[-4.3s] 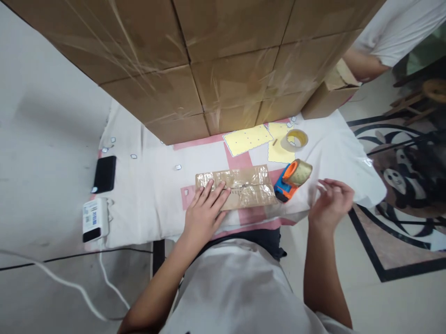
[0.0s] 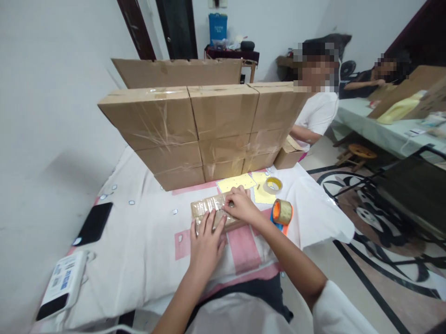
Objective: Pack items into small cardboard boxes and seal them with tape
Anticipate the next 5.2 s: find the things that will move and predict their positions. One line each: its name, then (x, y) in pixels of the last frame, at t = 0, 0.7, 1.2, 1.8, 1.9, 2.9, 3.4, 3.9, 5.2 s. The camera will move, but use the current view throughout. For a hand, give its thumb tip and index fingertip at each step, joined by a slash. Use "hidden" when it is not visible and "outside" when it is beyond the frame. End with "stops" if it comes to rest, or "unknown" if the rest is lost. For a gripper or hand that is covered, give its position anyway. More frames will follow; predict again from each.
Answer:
small cardboard box with glossy tape: (216, 212) (220, 219) (321, 180) (298, 175) (292, 143) stops
small cardboard box with printed flaps: hidden hidden hidden hidden hidden (121, 150) (121, 150) (119, 140) (214, 215)
blue snack packet: hidden hidden hidden hidden hidden (145, 163) (145, 163) (143, 156) (216, 241)
left hand: (219, 235)/(225, 216) (222, 237)/(233, 229) (201, 224)/(205, 218) (187, 234)/(190, 224) (199, 221)/(200, 212) (175, 210)/(174, 205) (149, 187)/(150, 187) (138, 156)/(105, 152) (194, 239)/(169, 204)
right hand: (221, 207)/(226, 208) (247, 257)/(247, 210) (329, 210)/(371, 199) (303, 188)/(330, 181) (313, 201)/(342, 197) (263, 232)/(264, 228) (179, 213)/(176, 214) (140, 173)/(146, 161) (207, 269)/(198, 255)

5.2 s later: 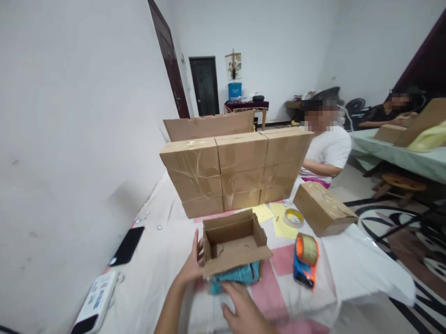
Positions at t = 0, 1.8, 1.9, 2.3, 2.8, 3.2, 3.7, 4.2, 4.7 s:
orange and blue tape dispenser: (306, 260) (306, 260) (306, 260) (306, 260) (306, 260) (307, 261) (299, 262) (300, 260) (291, 262)
small cardboard box with printed flaps: (233, 243) hidden (232, 241) (233, 236) (240, 234) (235, 234) stops
blue snack packet: (236, 276) (223, 240) (222, 244) (234, 235) hidden hidden hidden hidden hidden
right hand: (226, 309)/(217, 290) (234, 241)/(226, 238) (230, 247)/(219, 237) (261, 229)/(254, 228) (258, 225)/(249, 216) (312, 238)/(320, 234) (293, 251)/(294, 242) (299, 253)/(297, 246) (287, 254)/(287, 244)

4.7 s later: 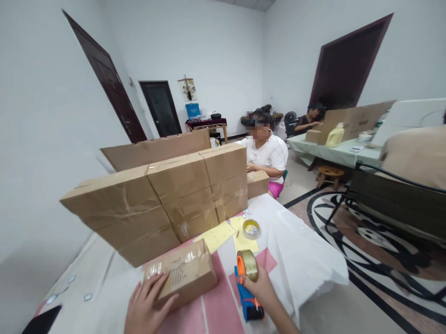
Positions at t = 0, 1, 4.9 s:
orange and blue tape dispenser: (248, 283) outside outside
small cardboard box with printed flaps: (180, 276) (175, 289) (175, 289)
left hand: (173, 294)/(167, 275) outside unknown
right hand: (240, 277)/(242, 262) outside/(227, 316) (261, 329)/(251, 313)

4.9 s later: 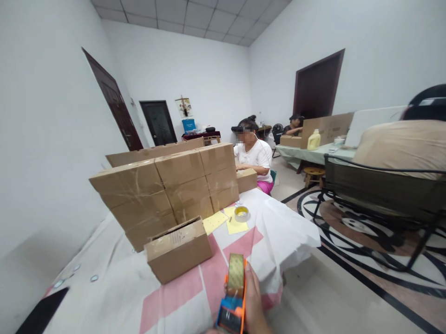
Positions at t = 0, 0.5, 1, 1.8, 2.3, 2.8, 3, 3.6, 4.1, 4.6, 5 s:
orange and blue tape dispenser: (233, 293) (226, 259) (225, 261) (224, 260) (224, 260) (239, 237) stops
right hand: (245, 265)/(239, 263) (230, 235)/(223, 244) (228, 237)/(223, 245) (228, 236)/(224, 245) (230, 238)/(224, 246) (233, 230)/(235, 227) (234, 235)/(238, 227) (196, 253)/(197, 258) (175, 231)/(178, 237) (179, 233)/(183, 233) (175, 231)/(182, 219)

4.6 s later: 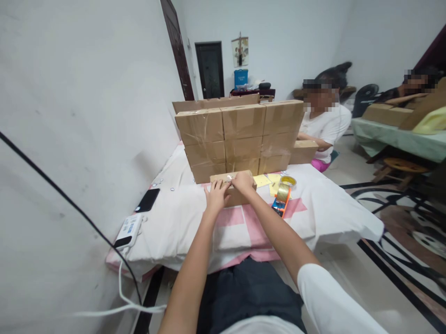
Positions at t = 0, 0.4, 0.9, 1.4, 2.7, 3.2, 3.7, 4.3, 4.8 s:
small cardboard box with printed flaps: (231, 189) (231, 190) (233, 188) (234, 185) (230, 185) (231, 185) (229, 187) (218, 187) (217, 187)
small white sticker: hidden hidden hidden (282, 175) (249, 185) (248, 186) (244, 195) hidden hidden
left hand: (228, 195)/(230, 184) (228, 196)/(230, 185) (228, 195)/(230, 185) (228, 194)/(227, 180) (219, 196)/(219, 183) (219, 196)/(219, 183) (242, 204)/(228, 186) (233, 201)/(228, 190) (232, 202)/(227, 192)
right hand: (233, 180)/(235, 181) (230, 178)/(236, 170) (250, 163)/(252, 166) (284, 175)/(280, 174) (248, 183)/(250, 184) (247, 185)/(250, 186) (243, 194)/(237, 179) (232, 199)/(231, 188) (231, 200)/(230, 187)

